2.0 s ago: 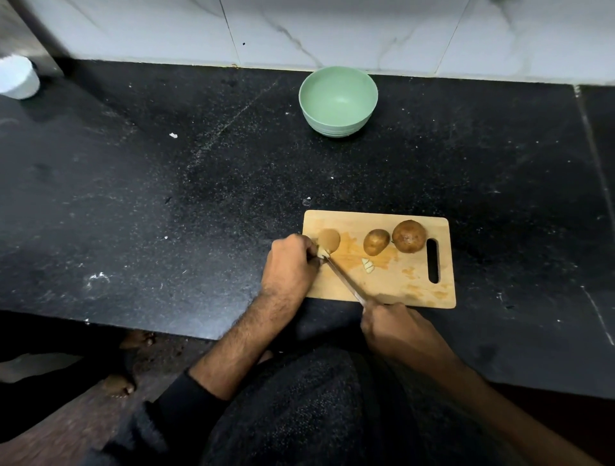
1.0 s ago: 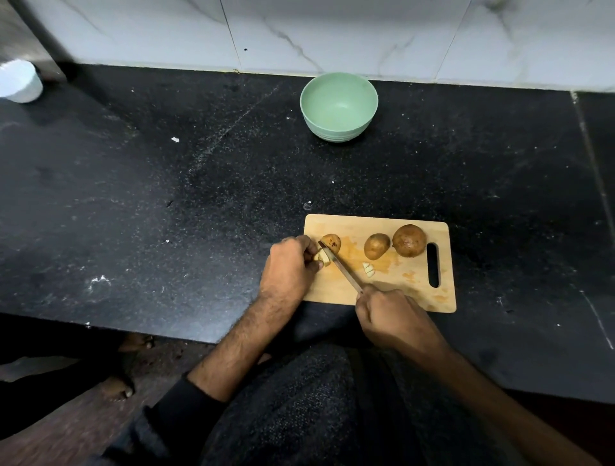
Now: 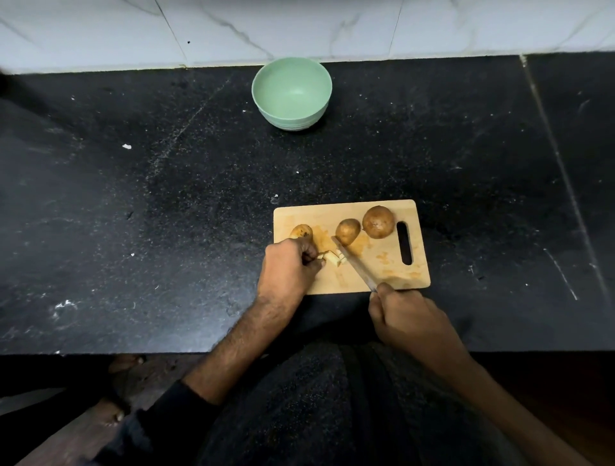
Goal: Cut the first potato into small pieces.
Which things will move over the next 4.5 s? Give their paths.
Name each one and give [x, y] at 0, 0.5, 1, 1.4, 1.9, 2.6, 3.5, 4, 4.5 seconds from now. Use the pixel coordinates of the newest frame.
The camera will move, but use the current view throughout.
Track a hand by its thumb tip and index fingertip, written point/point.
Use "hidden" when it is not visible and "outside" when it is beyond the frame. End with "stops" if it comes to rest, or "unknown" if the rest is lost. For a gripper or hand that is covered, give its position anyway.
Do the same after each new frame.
kitchen knife: [357, 266] [342, 270] [339, 274] [339, 273] [336, 273] [345, 281] [369, 281] [364, 276] [359, 280]
small potato piece: [329, 258] [320, 258] [316, 259] [315, 258] [319, 258] [325, 262] [341, 256] stops
left hand: [322, 261]/[317, 258] [319, 263]/[316, 256] [312, 259]/[313, 264] [302, 261]/[311, 262] [310, 263]/[313, 264] [324, 265]/[319, 249] [341, 260]/[337, 250] [340, 257]/[327, 257] [341, 264]/[328, 260]
right hand: [368, 292]/[377, 300] [354, 295]/[365, 303] [353, 296]/[361, 303] [352, 296]/[359, 303] [351, 300]/[355, 305] [359, 304]/[368, 315] [383, 310]/[394, 322] [373, 302]/[384, 313] [370, 301]/[378, 306]

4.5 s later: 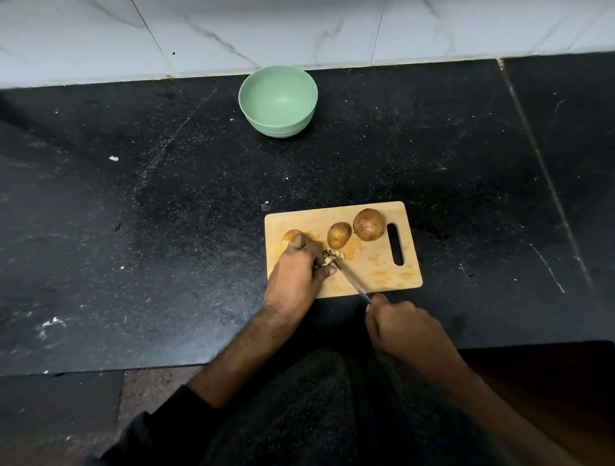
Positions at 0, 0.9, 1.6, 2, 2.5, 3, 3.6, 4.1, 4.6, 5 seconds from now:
kitchen knife: [353, 282] [354, 282] [357, 278] [361, 276] [365, 277] [327, 261] [318, 262] [316, 263] [318, 268] [321, 272]
left hand: [334, 268]/[321, 264] [328, 264]/[324, 258] [329, 264]/[321, 244] [328, 253]/[329, 240] [337, 253]/[339, 244] [291, 254]/[295, 228] [305, 250]/[290, 227] [292, 249]/[285, 234] [288, 250]/[284, 233] [287, 252]/[280, 237]
right hand: [364, 303]/[373, 308] [370, 306]/[377, 311] [373, 298]/[380, 301] [377, 301]/[386, 305] [382, 299]/[391, 310] [337, 286]/[344, 298] [330, 282]/[336, 290] [332, 286]/[337, 288] [331, 290]/[337, 289] [338, 295]/[345, 301]

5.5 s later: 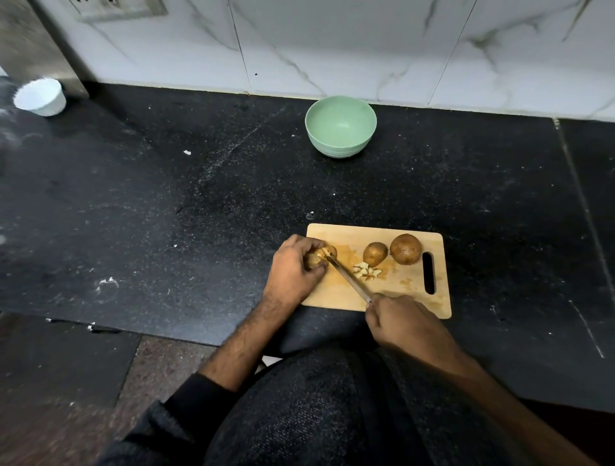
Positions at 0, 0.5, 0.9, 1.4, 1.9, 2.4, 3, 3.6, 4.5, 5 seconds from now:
kitchen knife: [352, 280] [337, 265] [343, 273] [346, 275] [350, 276] [341, 276] [335, 277] [337, 281] [334, 268] [341, 274]
left hand: [324, 264]/[325, 245] [321, 263]/[316, 250] [326, 266]/[316, 255] [323, 251]/[314, 251] [323, 267]/[321, 254] [317, 266]/[314, 262] [320, 270]/[310, 263] [317, 272]/[310, 265] [313, 274]/[308, 259] [337, 277]/[317, 263]
right hand: [365, 302]/[368, 307] [346, 286]/[349, 294] [356, 297]/[358, 301] [357, 295]/[358, 302] [362, 295]/[365, 298] [358, 299]/[360, 299] [350, 297]/[353, 300] [356, 302]/[357, 308] [351, 292]/[352, 297] [353, 294]/[355, 298]

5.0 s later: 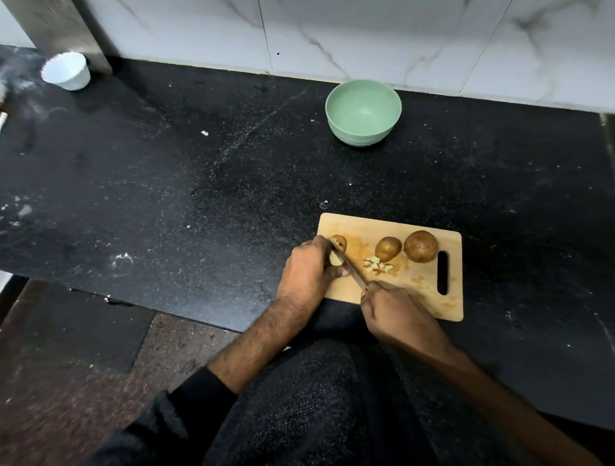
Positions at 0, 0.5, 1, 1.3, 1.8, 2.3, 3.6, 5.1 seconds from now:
kitchen knife: [351, 267] [351, 271] [360, 282] [366, 291] [350, 278] [360, 288] [380, 271] [359, 271]
left hand: [347, 270]/[328, 254] [334, 261]/[328, 258] [334, 260]/[326, 256] [337, 262]/[326, 258] [329, 261]/[325, 261] [327, 262]/[325, 258] [360, 269]/[361, 259] [338, 252]/[328, 241]
right hand: [362, 289]/[363, 292] [363, 292]/[363, 291] [378, 309]/[379, 311] [387, 314]/[391, 320] [359, 299]/[362, 300] [382, 316]/[380, 316] [387, 297]/[391, 303] [371, 295]/[373, 298]

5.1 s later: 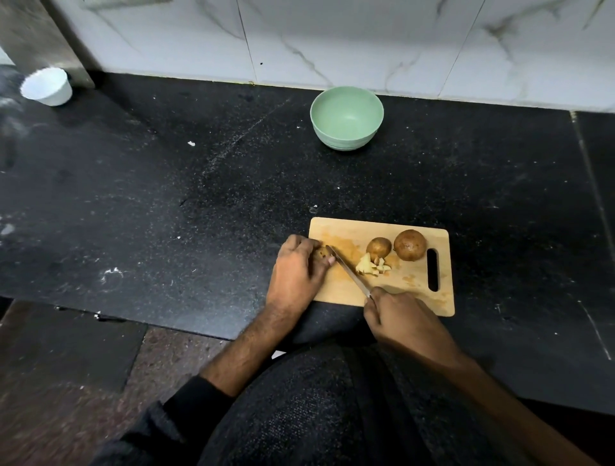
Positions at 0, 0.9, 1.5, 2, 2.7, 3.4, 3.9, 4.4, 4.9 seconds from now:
left hand: [330, 255]/[319, 245] [326, 261]/[317, 256] [325, 261]/[318, 252] [325, 262]/[322, 247] [322, 261]/[324, 244] [325, 264]/[319, 249] [325, 261]/[316, 257] [328, 265]/[317, 263] [328, 257]/[323, 244]

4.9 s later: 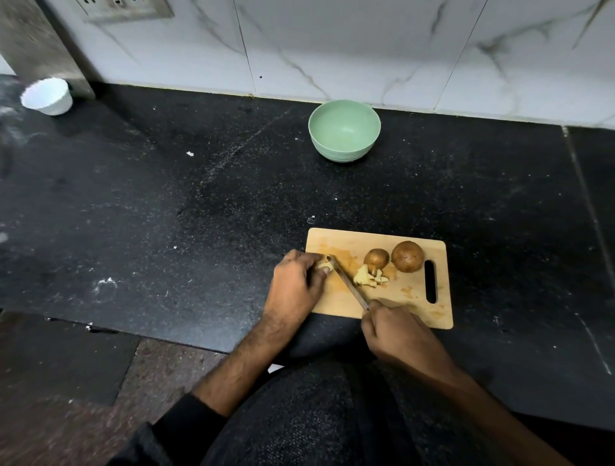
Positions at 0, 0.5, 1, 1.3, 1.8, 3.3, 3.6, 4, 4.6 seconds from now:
kitchen knife: [350, 284] [368, 287] [372, 287] [362, 285] [352, 285] [344, 284] [350, 275] stops
left hand: [325, 268]/[321, 255] [344, 272]/[338, 249] [354, 270]/[357, 245] [345, 269]/[337, 243] [327, 272]/[326, 258] [326, 273]/[320, 266] [330, 281]/[330, 253] [341, 278]/[323, 260] [337, 269]/[324, 268]
right hand: [362, 308]/[363, 313] [378, 312]/[379, 316] [383, 310]/[385, 315] [372, 308]/[374, 308] [362, 307]/[364, 307] [356, 305]/[358, 310] [361, 300]/[363, 306] [359, 299]/[361, 298] [360, 301]/[361, 300]

